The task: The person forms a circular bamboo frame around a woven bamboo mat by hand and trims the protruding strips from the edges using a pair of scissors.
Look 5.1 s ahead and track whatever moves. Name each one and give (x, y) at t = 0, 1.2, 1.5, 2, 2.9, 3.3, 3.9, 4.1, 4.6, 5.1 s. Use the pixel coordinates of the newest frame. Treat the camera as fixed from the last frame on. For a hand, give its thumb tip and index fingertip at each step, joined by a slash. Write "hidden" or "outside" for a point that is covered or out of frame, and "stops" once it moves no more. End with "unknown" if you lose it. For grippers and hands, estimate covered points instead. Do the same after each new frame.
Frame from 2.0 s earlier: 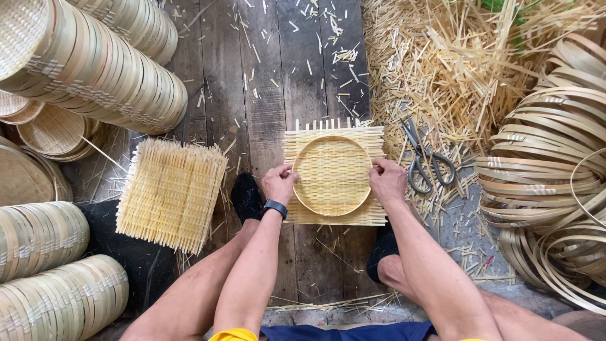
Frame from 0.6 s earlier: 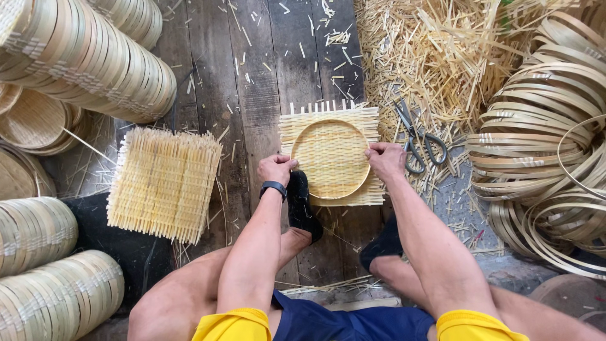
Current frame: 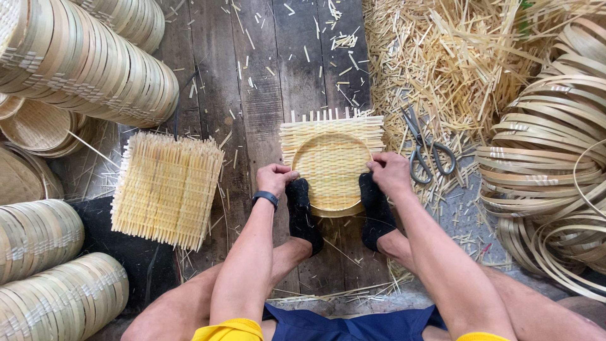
large metal scissors: (425, 149) (425, 149) (425, 149) (425, 149) (409, 153) (411, 163) (374, 165) (389, 167) (376, 173) (384, 170)
round wooden mold with handle: hidden hidden hidden hidden (320, 166) (327, 164) (329, 170) (328, 172) (331, 172) (334, 173)
left hand: (295, 173)/(290, 169) (328, 131)/(330, 125) (327, 129)/(327, 129) (322, 125)/(319, 134) (314, 189)/(300, 164) (340, 179)/(333, 140) (326, 186)/(347, 154) (341, 191)/(337, 151) (352, 185)/(340, 151) (350, 191)/(348, 154)
right hand: (363, 163)/(371, 151) (316, 202)/(312, 175) (336, 133)/(338, 123) (348, 122)/(344, 131) (413, 180)/(427, 162) (408, 183)/(412, 174) (370, 184)/(379, 190) (383, 181)/(397, 186) (384, 184)/(399, 181) (388, 172)/(402, 171)

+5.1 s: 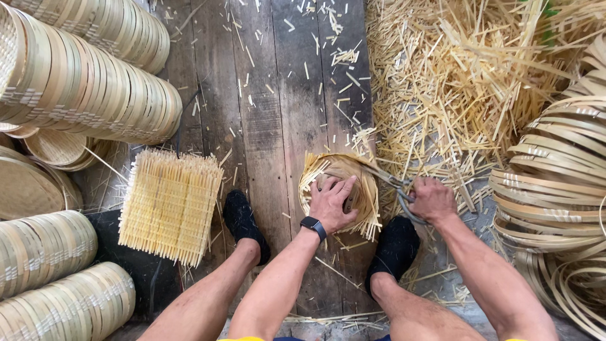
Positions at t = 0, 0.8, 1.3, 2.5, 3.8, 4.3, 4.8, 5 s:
large metal scissors: (398, 187) (388, 179) (396, 181) (393, 180) (394, 180) (395, 178) (395, 177) (387, 174)
left hand: (355, 213)/(353, 174) (347, 214)/(361, 192) (356, 208)/(327, 167) (363, 199)/(338, 169) (356, 203)/(337, 172) (357, 210)/(343, 165) (349, 221)/(363, 177) (345, 224)/(363, 179)
right hand: (402, 190)/(418, 189) (404, 177)/(412, 177) (401, 183)/(417, 180) (392, 189)/(417, 171) (408, 181)/(418, 178) (407, 184)/(424, 184) (411, 186)/(425, 175) (401, 181)/(417, 179)

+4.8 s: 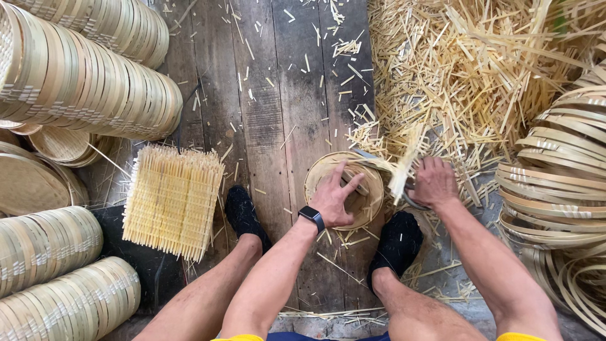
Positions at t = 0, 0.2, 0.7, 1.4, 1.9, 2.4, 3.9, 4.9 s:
woven bamboo mat: (344, 190) (341, 193) (336, 192) (360, 192) (358, 197) (355, 207) (361, 195) (358, 185)
bamboo hoop: (344, 190) (341, 193) (336, 192) (360, 192) (358, 197) (355, 207) (361, 195) (358, 185)
large metal scissors: (396, 172) (388, 170) (386, 170) (434, 197) (451, 144) (446, 163) stops
round wooden mold with handle: (347, 190) (344, 193) (343, 194) (344, 186) (351, 188) (353, 197) (354, 179) (353, 167)
left hand: (350, 217)/(364, 173) (346, 220)/(363, 175) (361, 219)/(361, 173) (359, 211)/(368, 168) (350, 161)/(340, 139) (352, 154)/(348, 152) (328, 189)/(333, 188) (330, 186)/(324, 171)
right hand: (412, 182)/(427, 171) (402, 177)/(419, 175) (402, 184)/(413, 173) (426, 200)/(438, 211) (448, 160)/(460, 163) (386, 181)/(392, 181) (388, 194)/(392, 195) (378, 190)/(400, 172)

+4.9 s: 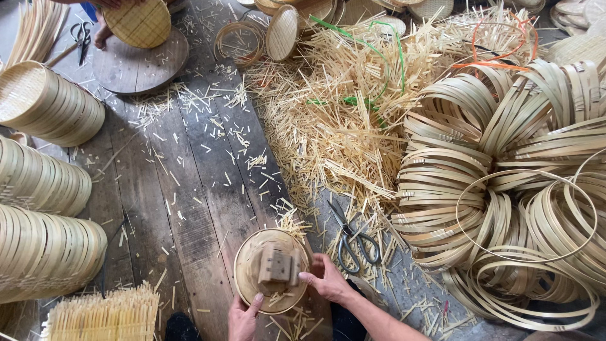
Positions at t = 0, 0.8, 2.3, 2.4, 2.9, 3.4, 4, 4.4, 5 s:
woven bamboo mat: (273, 271) (274, 266) (36, 167) (36, 167) (36, 167) (36, 167) hidden hidden hidden
bamboo hoop: (273, 271) (278, 266) (36, 167) (36, 167) (36, 167) (36, 167) hidden hidden hidden
round wooden mold with handle: (276, 268) (304, 269) (273, 287) (272, 285) (263, 277) (262, 273) (262, 273) hidden hidden
woven bamboo mat: (104, 318) (104, 318) (104, 318) (104, 318) outside outside outside (255, 279) (264, 276)
left hand: (260, 295)/(251, 283) (259, 263)/(259, 250) (238, 291)/(233, 282) (209, 302)/(193, 289) outside outside (125, 319)/(123, 309) (288, 326)/(287, 312) (234, 297)/(224, 291)
right hand: (302, 279)/(315, 257) (301, 273)/(299, 261) (302, 279)/(296, 281) (298, 286)/(295, 283) (290, 294)/(289, 297) (304, 289)/(301, 297) (313, 277)/(308, 282) (306, 266)/(307, 260) (304, 265)/(305, 257)

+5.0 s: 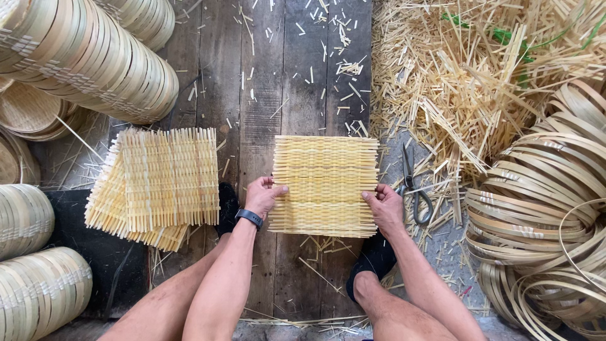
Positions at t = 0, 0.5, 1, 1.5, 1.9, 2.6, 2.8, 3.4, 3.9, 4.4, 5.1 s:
woven bamboo mat: (325, 186) (327, 181) (323, 173) (328, 177) (334, 181) stops
bamboo hoop: hidden hidden hidden outside (447, 198) (364, 174) (349, 162) (332, 180) (331, 180) (334, 181) (333, 188)
left hand: (286, 189)/(277, 180) (320, 223)/(335, 189) (322, 221)/(335, 186) (353, 210)/(347, 169) (367, 152)/(382, 141) (299, 143)/(301, 161) (284, 146)/(295, 152) (293, 180)/(289, 172) (292, 177)/(288, 172) (295, 177)/(291, 172) (296, 182)/(293, 178)
right hand: (364, 194)/(367, 187) (366, 190)/(370, 184) (455, 200)/(468, 194) (575, 270)/(571, 267) (537, 236)/(502, 225) (441, 148)/(426, 169) (410, 159)/(407, 157) (371, 180)/(373, 169) (368, 180)/(373, 172) (375, 176)/(377, 173) (376, 183)/(379, 177)

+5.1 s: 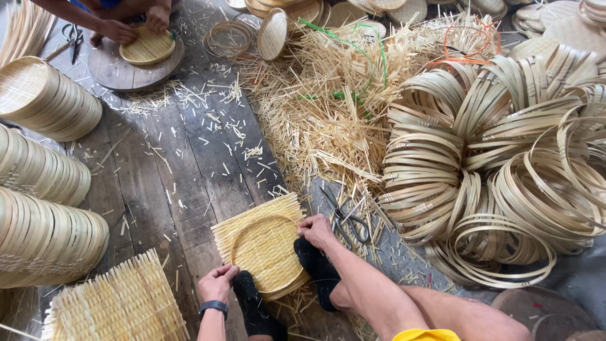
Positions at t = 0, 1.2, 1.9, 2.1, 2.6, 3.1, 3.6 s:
woven bamboo mat: (262, 246) (267, 228) (267, 246) (268, 245) (271, 250) (273, 245) (273, 243)
bamboo hoop: (269, 254) (267, 240) (268, 247) (269, 245) (272, 250) (273, 245) (273, 243)
left hand: (235, 266)/(232, 264) (252, 210)/(253, 208) (252, 210)/(253, 215) (254, 208)/(254, 216) (257, 211)/(256, 219) (250, 210)/(248, 220) (246, 212)/(248, 228)
right hand: (300, 231)/(300, 225) (259, 278)/(250, 258) (262, 209)/(263, 211) (262, 209)/(264, 211) (276, 208)/(282, 226) (257, 206)/(264, 213) (265, 206)/(266, 200)

